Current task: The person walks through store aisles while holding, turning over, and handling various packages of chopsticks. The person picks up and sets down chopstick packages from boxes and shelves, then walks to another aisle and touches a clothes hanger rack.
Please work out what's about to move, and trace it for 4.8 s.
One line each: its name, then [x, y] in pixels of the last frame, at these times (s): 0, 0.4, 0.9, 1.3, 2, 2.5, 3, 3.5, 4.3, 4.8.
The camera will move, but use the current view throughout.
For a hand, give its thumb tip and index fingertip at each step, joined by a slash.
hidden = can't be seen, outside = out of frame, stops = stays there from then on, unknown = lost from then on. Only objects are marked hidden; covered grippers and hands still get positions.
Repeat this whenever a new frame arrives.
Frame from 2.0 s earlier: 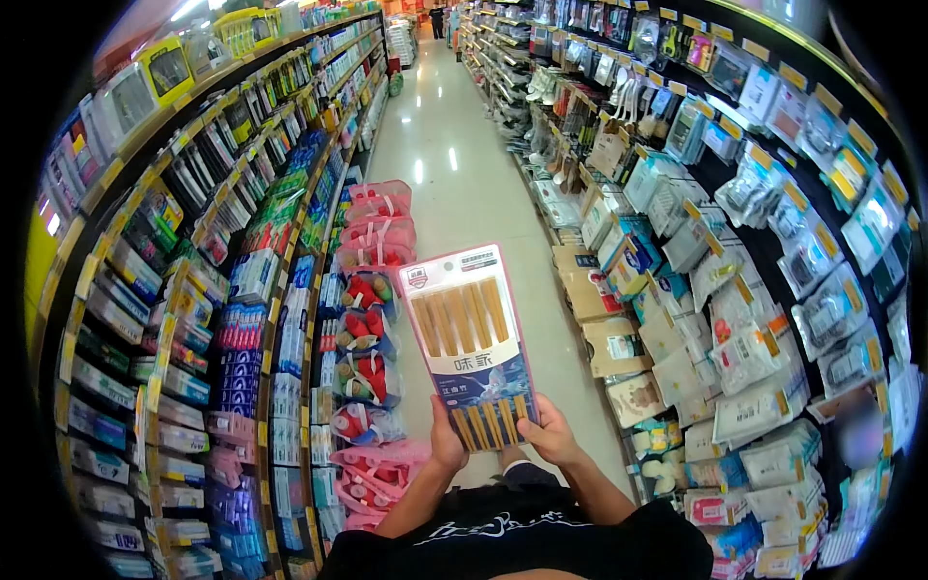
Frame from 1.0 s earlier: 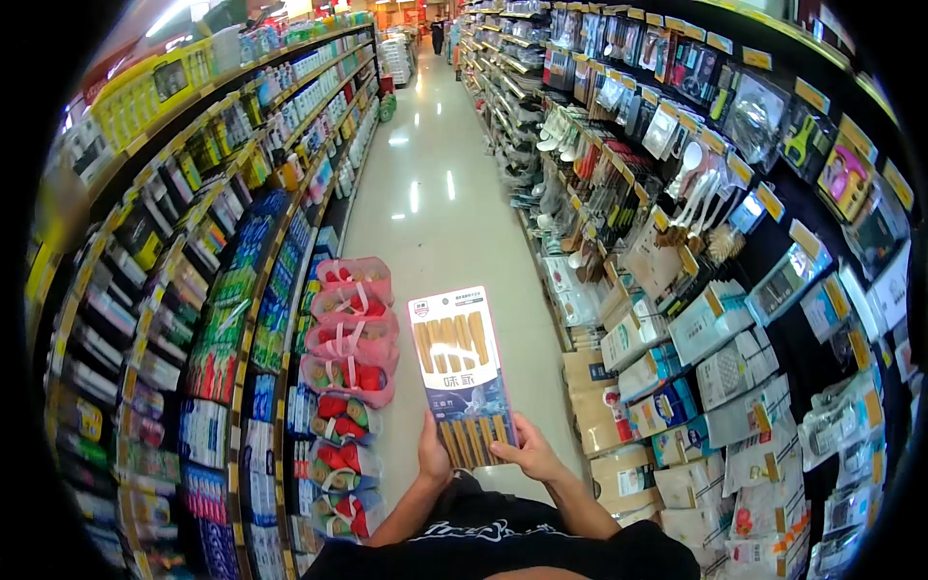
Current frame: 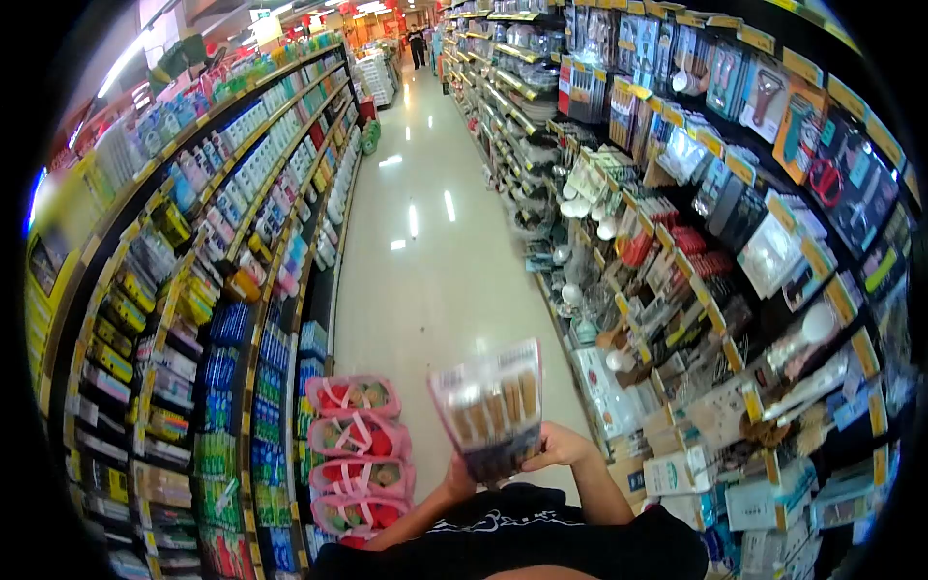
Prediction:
pink-edged pack of bamboo chopsticks: [492, 413] [521, 348] [516, 210] [540, 173] [594, 139] [609, 128] [607, 120] [616, 120] hidden hidden
left hand: [454, 456]/[496, 433] [517, 377]/[509, 369] [478, 214]/[504, 218] [502, 159]/[522, 176] [566, 133]/[572, 143] [581, 123]/[588, 132] [581, 116]/[588, 126] [592, 114]/[596, 118] [532, 214]/[535, 229] [468, 327]/[457, 329]
right hand: [524, 469]/[508, 450] [533, 350]/[521, 341] [517, 238]/[512, 222] [527, 200]/[531, 188] [576, 153]/[587, 149] [587, 133]/[600, 133] [584, 119]/[598, 123] [589, 131]/[601, 138] [532, 224]/[537, 230] [499, 307]/[495, 323]

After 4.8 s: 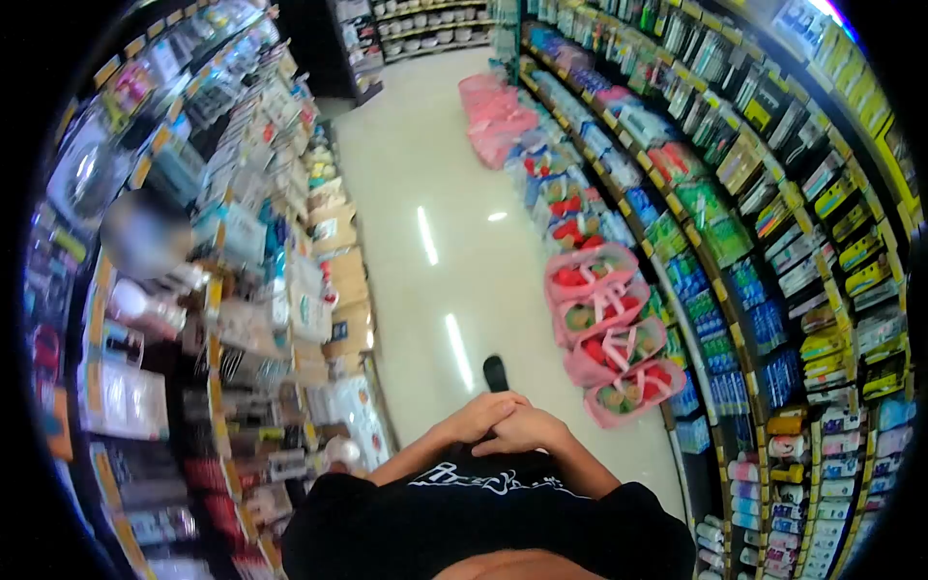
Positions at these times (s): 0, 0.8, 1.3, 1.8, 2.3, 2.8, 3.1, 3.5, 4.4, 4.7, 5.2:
left hand: [513, 403]/[527, 410] [512, 150]/[509, 168] [454, 60]/[457, 71] [404, 38]/[411, 45] [401, 38]/[407, 45] [396, 13]/[402, 18] [400, 16]/[405, 20] outside outside outside outside
right hand: [475, 452]/[481, 436] [488, 179]/[490, 180] [448, 79]/[446, 81] [392, 46]/[396, 50] [389, 46]/[396, 53] [387, 16]/[394, 21] [392, 22]/[398, 27] outside/[398, 2] outside outside outside

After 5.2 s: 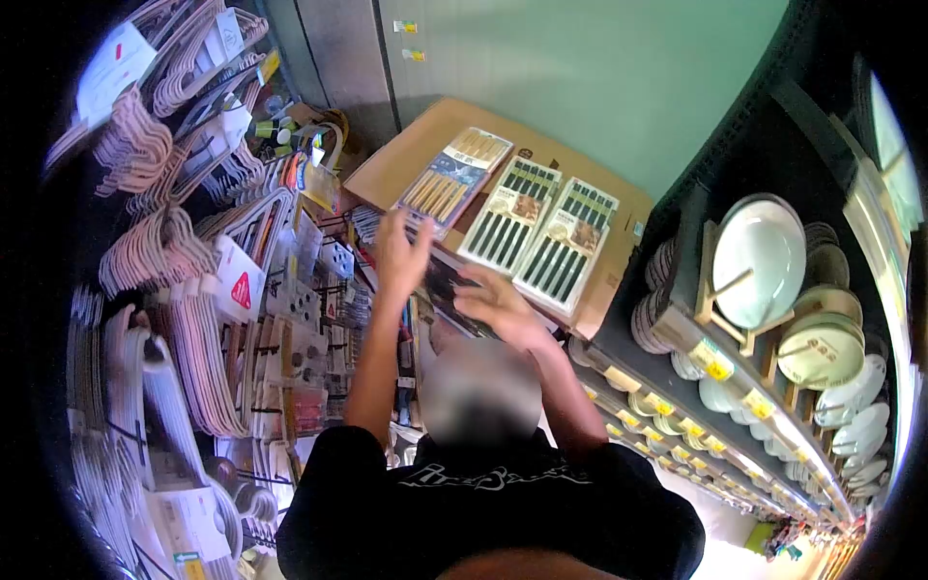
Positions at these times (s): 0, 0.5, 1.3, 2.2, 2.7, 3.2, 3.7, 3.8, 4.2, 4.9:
pink-edged pack of bamboo chopsticks: [452, 180] [458, 176] [448, 204] [441, 300] [443, 523] outside outside outside outside hidden
white packs of black chopsticks: hidden hidden hidden [407, 298] [408, 544] outside outside outside hidden hidden
left hand: [429, 219]/[411, 210] [424, 198]/[407, 195] [407, 239]/[397, 239] [417, 352]/[405, 333] [475, 578]/[437, 567] outside outside outside outside unknown
right hand: [460, 304]/[464, 274] [441, 229]/[438, 215] [475, 242]/[456, 241] [483, 341]/[460, 342] [461, 557]/[446, 538] outside outside outside outside unknown

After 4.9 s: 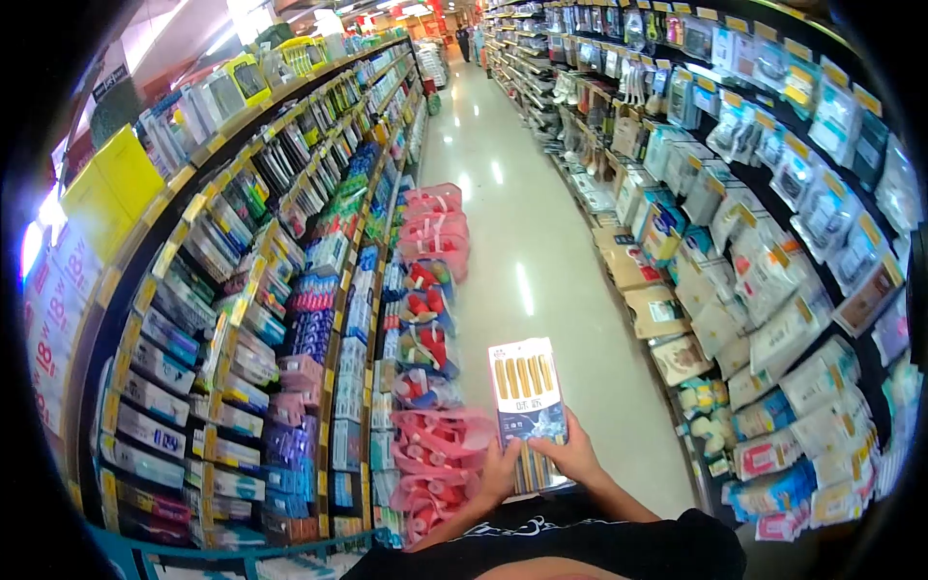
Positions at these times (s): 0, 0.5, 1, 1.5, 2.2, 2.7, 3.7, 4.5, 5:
pink-edged pack of bamboo chopsticks: [529, 406] [512, 235] [511, 165] [500, 113] [492, 85] [502, 79] [537, 64] [557, 58] [563, 56]
white packs of black chopsticks: hidden hidden [510, 139] [498, 90] [489, 72] [504, 67] [524, 65] [553, 54] [558, 51]
left hand: [515, 441]/[515, 434] [504, 260]/[504, 261] [506, 172]/[502, 168] [494, 119]/[488, 114] [491, 92]/[480, 88] [498, 83]/[493, 82] [529, 64]/[529, 62] [545, 56]/[546, 55] [551, 54]/[552, 55]
right hand: [534, 440]/[552, 405] [521, 245]/[529, 234] [514, 170]/[523, 160] [501, 112]/[512, 107] [496, 85]/[502, 82] [503, 77]/[510, 76] [536, 62]/[538, 65] [547, 56]/[552, 58] [553, 54]/[557, 56]

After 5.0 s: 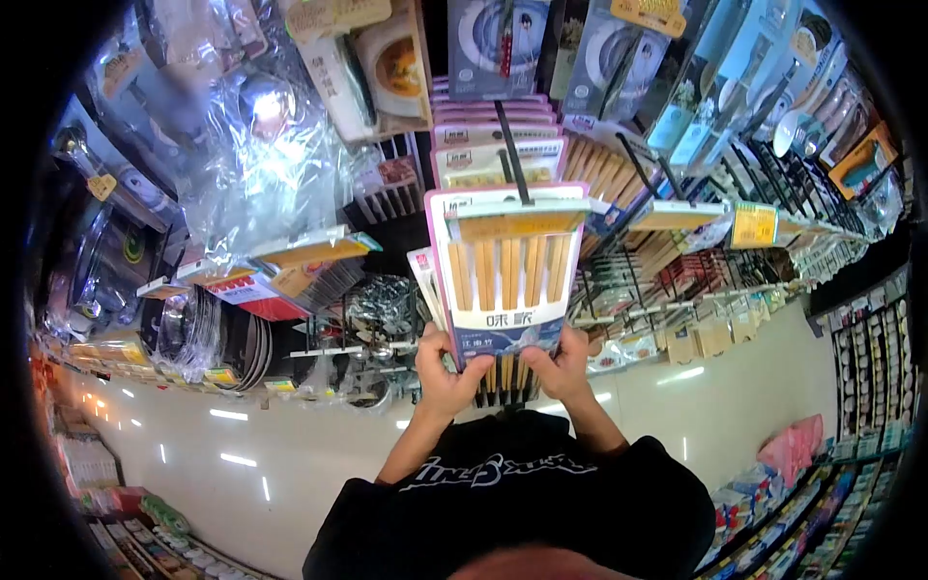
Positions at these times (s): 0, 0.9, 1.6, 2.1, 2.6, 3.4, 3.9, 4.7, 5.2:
pink-edged pack of bamboo chopsticks: [508, 286] [504, 267] [504, 229] stops
white packs of black chopsticks: [431, 290] [534, 378] [477, 386] [407, 378] [371, 384] [377, 347] [370, 330] [349, 319] [350, 308]
left hand: [491, 358]/[452, 343] [448, 341]/[454, 332] [429, 339]/[439, 344] [367, 372]/[377, 376] [361, 403]/[344, 395] [360, 359]/[346, 346] [352, 340]/[335, 326] [332, 317]/[318, 300] [326, 304]/[312, 270]
right hand: [520, 350]/[528, 324] [547, 325]/[525, 299] [541, 323]/[514, 313] [479, 356]/[457, 349] [418, 406]/[431, 373] [428, 366]/[439, 349] [421, 340]/[429, 330] [401, 313]/[410, 310] [402, 313]/[416, 305]

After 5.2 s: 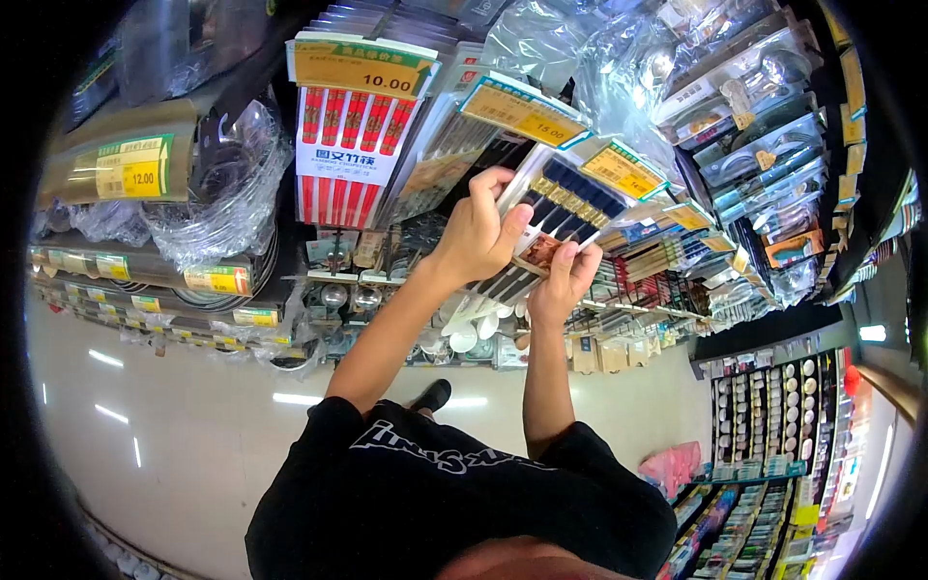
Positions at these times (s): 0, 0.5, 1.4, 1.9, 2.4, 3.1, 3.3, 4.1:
white packs of black chopsticks: [555, 225] [553, 210] [555, 208] [556, 203] [538, 189] [551, 194] [551, 194] hidden
left hand: [527, 212]/[503, 175] [536, 196]/[504, 157] [541, 191]/[509, 170] [543, 185]/[513, 165] [534, 150]/[506, 127] [550, 308]/[527, 263] [574, 406]/[571, 388] [642, 482]/[634, 476]
right hand: [572, 245]/[569, 243] [574, 228]/[572, 238] [577, 231]/[581, 237] [580, 211]/[569, 196] [563, 170]/[553, 161] [530, 318]/[523, 298] [547, 413]/[536, 404] [644, 482]/[641, 480]

